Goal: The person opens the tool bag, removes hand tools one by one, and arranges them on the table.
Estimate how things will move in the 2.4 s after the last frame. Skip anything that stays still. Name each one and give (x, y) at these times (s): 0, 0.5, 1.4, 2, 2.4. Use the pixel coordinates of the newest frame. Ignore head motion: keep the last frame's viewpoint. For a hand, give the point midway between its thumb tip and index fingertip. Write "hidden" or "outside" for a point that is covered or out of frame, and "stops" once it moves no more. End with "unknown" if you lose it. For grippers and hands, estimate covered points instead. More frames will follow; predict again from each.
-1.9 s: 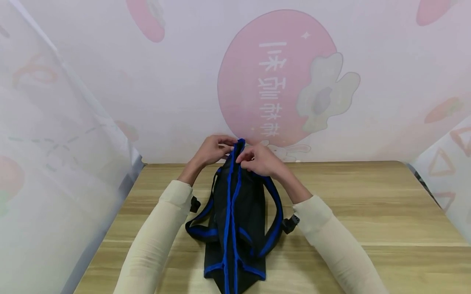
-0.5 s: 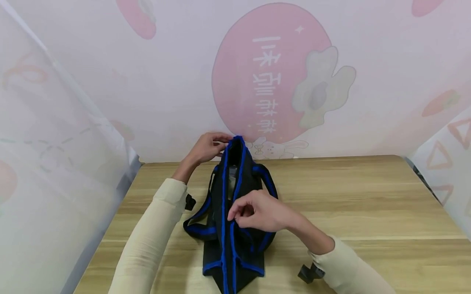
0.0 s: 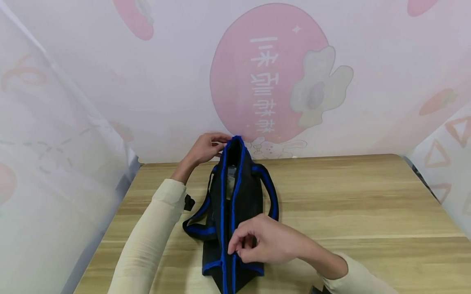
left hand: (221, 142) (219, 141) (218, 171) (209, 182) (208, 185)
right hand: (227, 252) (227, 254) (224, 189) (241, 191) (248, 190)

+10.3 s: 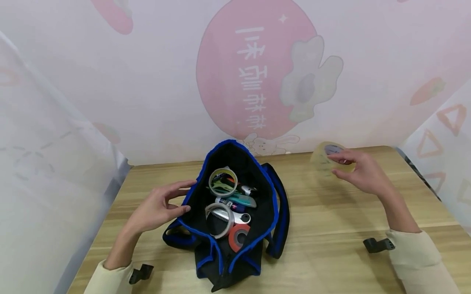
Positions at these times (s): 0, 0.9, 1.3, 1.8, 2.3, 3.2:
wide clear packing tape roll: (330, 160) (324, 169) stops
right hand: (319, 165) (313, 172) (310, 177) (308, 174) (284, 164) (231, 172)

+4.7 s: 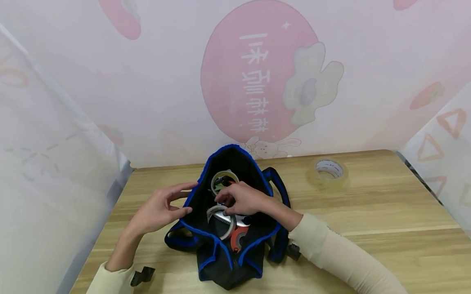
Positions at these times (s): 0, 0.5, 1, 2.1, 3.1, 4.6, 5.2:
white tape roll with red-printed core: (222, 222) (224, 223) (226, 210) (292, 173) (347, 154) (358, 167) (357, 168)
right hand: (212, 206) (213, 207) (221, 195) (290, 161) (347, 147) (359, 162) (358, 153)

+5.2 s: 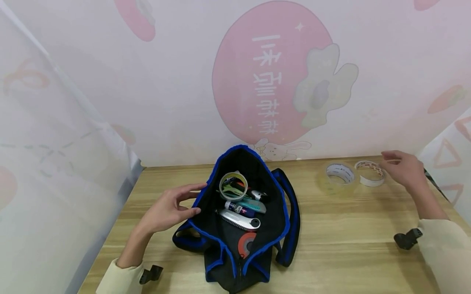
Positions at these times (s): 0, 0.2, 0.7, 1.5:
right hand: (370, 157) (363, 153) (335, 143) (279, 149)

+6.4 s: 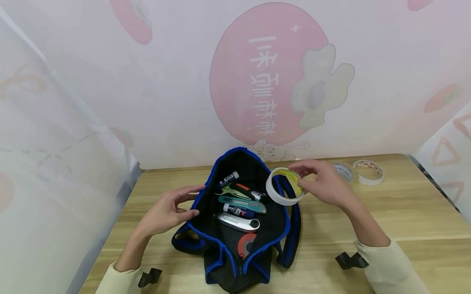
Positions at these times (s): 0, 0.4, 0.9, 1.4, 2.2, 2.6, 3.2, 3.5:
white tape roll with yellow core: (286, 186) (302, 189) (346, 180) (374, 187) (373, 195) stops
right hand: (284, 175) (301, 177) (343, 172) (373, 178) (375, 187) (371, 186) (348, 172) (329, 168)

